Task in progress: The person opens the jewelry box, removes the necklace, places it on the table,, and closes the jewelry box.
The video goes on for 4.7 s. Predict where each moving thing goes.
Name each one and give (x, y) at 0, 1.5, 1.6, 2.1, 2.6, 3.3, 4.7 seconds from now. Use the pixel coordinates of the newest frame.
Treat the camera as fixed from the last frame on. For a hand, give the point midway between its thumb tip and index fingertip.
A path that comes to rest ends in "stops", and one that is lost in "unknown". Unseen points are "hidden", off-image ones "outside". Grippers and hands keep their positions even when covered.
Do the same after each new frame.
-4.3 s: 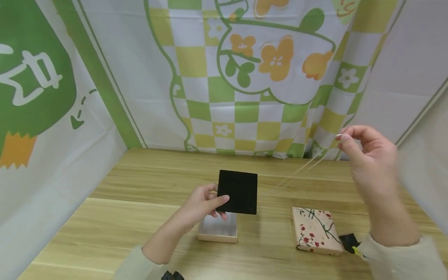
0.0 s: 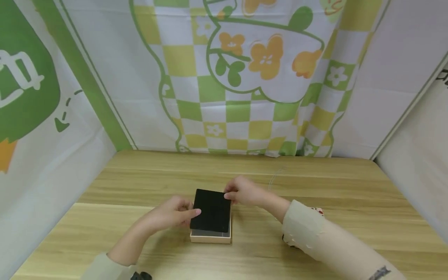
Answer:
black square foam insert: (211, 211) (212, 221) stops
left hand: (189, 214) (191, 220) (193, 218) (198, 213) (199, 219) (199, 217) (196, 219)
right hand: (219, 196) (219, 208) (219, 208) (219, 211) (218, 218) (219, 216) (280, 201)

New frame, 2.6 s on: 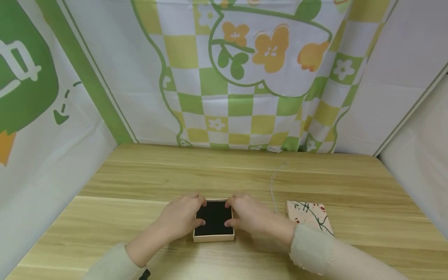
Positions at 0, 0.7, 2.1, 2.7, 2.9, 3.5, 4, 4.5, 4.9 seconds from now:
black square foam insert: (214, 219) (214, 219) (214, 218) (214, 215) (215, 214) (225, 210) (237, 206) (227, 201) hidden
peach jewelry box base: (214, 221) (214, 221) (214, 221) (214, 216) (215, 216) (225, 212) (240, 209) (237, 216) (236, 221)
floral jewelry box lid: (310, 218) (310, 218) (310, 218) (314, 223) (313, 222) (309, 221) (282, 200) (260, 202) (257, 205)
left hand: (200, 214) (201, 213) (197, 214) (195, 209) (196, 209) (205, 206) (219, 202) (223, 201) (224, 202)
right hand: (220, 214) (220, 212) (282, 198) (299, 216) (299, 219) (294, 215) (261, 197) (245, 197) (240, 201)

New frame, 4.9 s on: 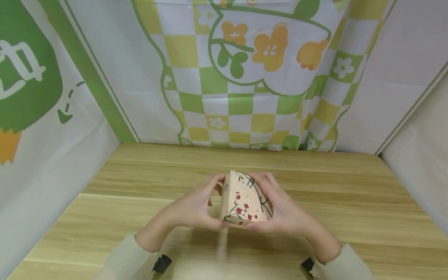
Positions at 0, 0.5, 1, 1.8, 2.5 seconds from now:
floral jewelry box lid: (247, 199) (244, 200) (243, 198) (232, 204) (230, 208)
left hand: (224, 199) (222, 200) (218, 196) (214, 190) (208, 194)

